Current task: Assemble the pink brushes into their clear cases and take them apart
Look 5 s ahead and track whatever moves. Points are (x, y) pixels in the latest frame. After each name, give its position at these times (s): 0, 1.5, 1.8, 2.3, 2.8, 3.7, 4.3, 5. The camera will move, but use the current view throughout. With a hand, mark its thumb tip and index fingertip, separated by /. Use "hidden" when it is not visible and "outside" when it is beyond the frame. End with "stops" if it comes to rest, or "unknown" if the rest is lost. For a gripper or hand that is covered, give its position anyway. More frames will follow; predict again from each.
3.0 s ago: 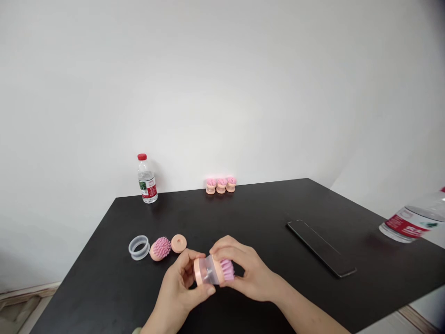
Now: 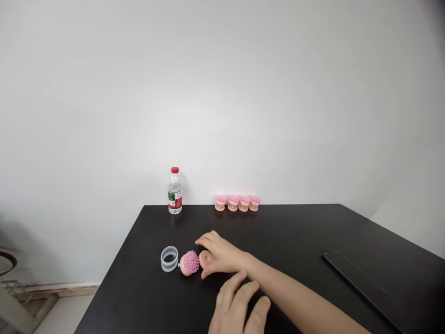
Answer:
pink bristle brush head: (189, 263) (189, 263) (189, 263) (189, 263) (189, 263) (189, 263) (195, 270) (228, 262)
clear plastic case: (169, 259) (216, 270) (221, 272) (220, 273) (223, 276) (187, 253) (186, 245) (211, 260)
round peach base cap: (206, 259) (232, 263) (232, 266) (233, 273) (237, 274) (191, 239) (175, 243) (200, 258)
left hand: (250, 313)/(266, 298) (228, 278)/(222, 257) (231, 280)/(230, 254) (227, 277)/(225, 261) (236, 282)/(229, 269) (199, 248)/(183, 241) (184, 237)/(180, 238) (210, 254)/(209, 250)
right hand: (202, 277)/(194, 245) (229, 276)/(226, 250) (231, 283)/(227, 253) (232, 298)/(227, 256) (241, 306)/(234, 273) (217, 273)/(219, 242) (189, 277)/(188, 260) (220, 270)/(220, 250)

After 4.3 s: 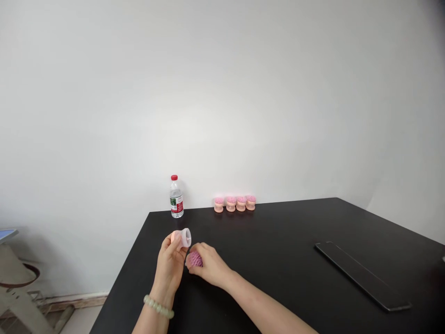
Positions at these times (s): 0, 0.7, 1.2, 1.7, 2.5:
pink bristle brush head: (194, 261) (220, 244) (218, 246) (217, 250) (218, 245)
clear plastic case: (184, 238) (204, 251) (204, 252) (203, 253) (205, 250)
round peach base cap: (175, 238) (196, 249) (195, 250) (195, 250) (198, 253)
left hand: (182, 232)/(179, 234) (203, 244)/(203, 242) (205, 244)/(205, 245) (205, 243)/(207, 249) (212, 253)/(204, 244)
right hand: (189, 268)/(189, 255) (213, 257)/(212, 241) (212, 262)/(211, 244) (214, 261)/(208, 250) (217, 255)/(220, 226)

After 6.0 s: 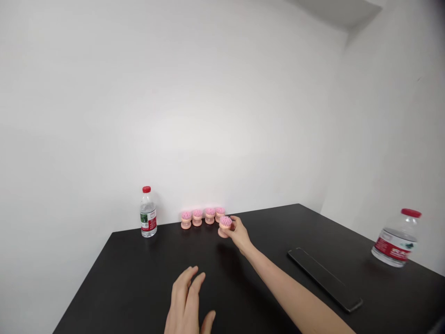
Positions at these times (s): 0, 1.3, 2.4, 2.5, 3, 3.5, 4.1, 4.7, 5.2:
pink bristle brush head: (225, 222) (206, 288) (203, 287) (203, 286) (203, 285) (203, 285) (203, 288) (199, 287) (200, 286)
clear plastic case: (224, 229) (194, 296) (190, 292) (190, 293) stops
left hand: (199, 304)/(205, 276) (190, 300)/(194, 296) (190, 296)/(194, 288) (188, 297)/(194, 289) (187, 299)/(193, 290) (185, 300)/(193, 290) (189, 299)/(196, 280) (189, 298)/(193, 283) (192, 297)/(193, 284)
right hand: (223, 230)/(229, 217) (197, 310)/(197, 273) (197, 307)/(198, 265) (198, 296)/(198, 273) (199, 305)/(198, 265) (199, 304)/(197, 273) (197, 313)/(195, 270) (194, 314)/(197, 267) (192, 312)/(195, 270)

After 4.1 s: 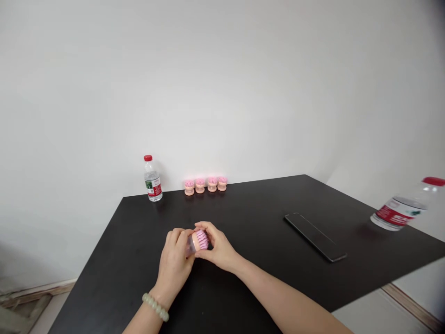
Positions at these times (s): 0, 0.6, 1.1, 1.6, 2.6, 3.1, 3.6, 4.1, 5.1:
black smartphone: (314, 236) (314, 236) (314, 236) (314, 236) (300, 227) (281, 223) (270, 228) (263, 231) (282, 222)
right hand: (195, 257)/(194, 227) (192, 258)/(196, 225) (192, 256)/(194, 227) (253, 231)/(259, 206) (303, 240)/(320, 222) (285, 236)/(301, 215) (276, 241)/(287, 220) (269, 243)/(277, 222) (281, 230)/(295, 219)

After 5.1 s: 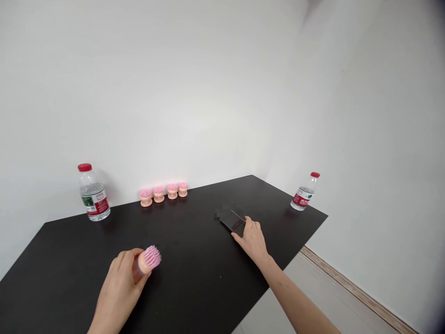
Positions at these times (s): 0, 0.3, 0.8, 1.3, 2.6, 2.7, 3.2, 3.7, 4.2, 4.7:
pink bristle brush head: (149, 259) (150, 259) (151, 261) (146, 257) (159, 245) (161, 243) (175, 229) (193, 216) (195, 218) (191, 219)
left hand: (146, 265)/(143, 257) (147, 265)/(144, 256) (144, 270)/(147, 258) (138, 270)/(139, 258) (134, 279)/(138, 262) (135, 277)/(137, 260) (135, 270)/(135, 256) (136, 269)/(134, 254) (137, 271)/(137, 255) (147, 270)/(144, 252)
right hand: (233, 228)/(243, 215) (230, 229)/(240, 218) (207, 240)/(213, 220) (138, 269)/(142, 253) (156, 260)/(155, 242) (158, 256)/(156, 239) (174, 236)/(171, 225) (194, 219)/(191, 213) (194, 223)/(193, 206) (145, 275)/(144, 244)

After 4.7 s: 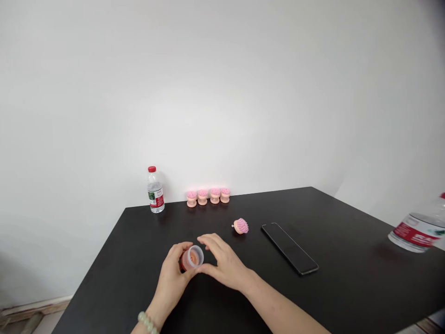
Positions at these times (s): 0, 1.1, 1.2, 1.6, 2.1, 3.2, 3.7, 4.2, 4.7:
clear plastic case: (194, 257) (201, 252) (201, 256) (188, 254) (193, 256) (184, 260) (189, 257) (193, 254) (212, 228)
round peach base cap: (191, 260) (193, 256) (195, 260) (199, 255) (202, 255) (199, 256) (226, 228) stops
left hand: (197, 266)/(194, 248) (199, 264)/(198, 250) (203, 268)/(202, 250) (199, 255)/(187, 249) (197, 254)/(196, 250) (180, 240)/(182, 263) (189, 244)/(188, 251) (198, 257)/(196, 244) (216, 231)/(214, 221)
right hand: (196, 270)/(195, 240) (200, 263)/(197, 240) (197, 268)/(196, 242) (193, 276)/(193, 247) (197, 271)/(195, 247) (204, 260)/(189, 257) (229, 232)/(221, 224) (218, 235)/(217, 221) (228, 222)/(225, 215)

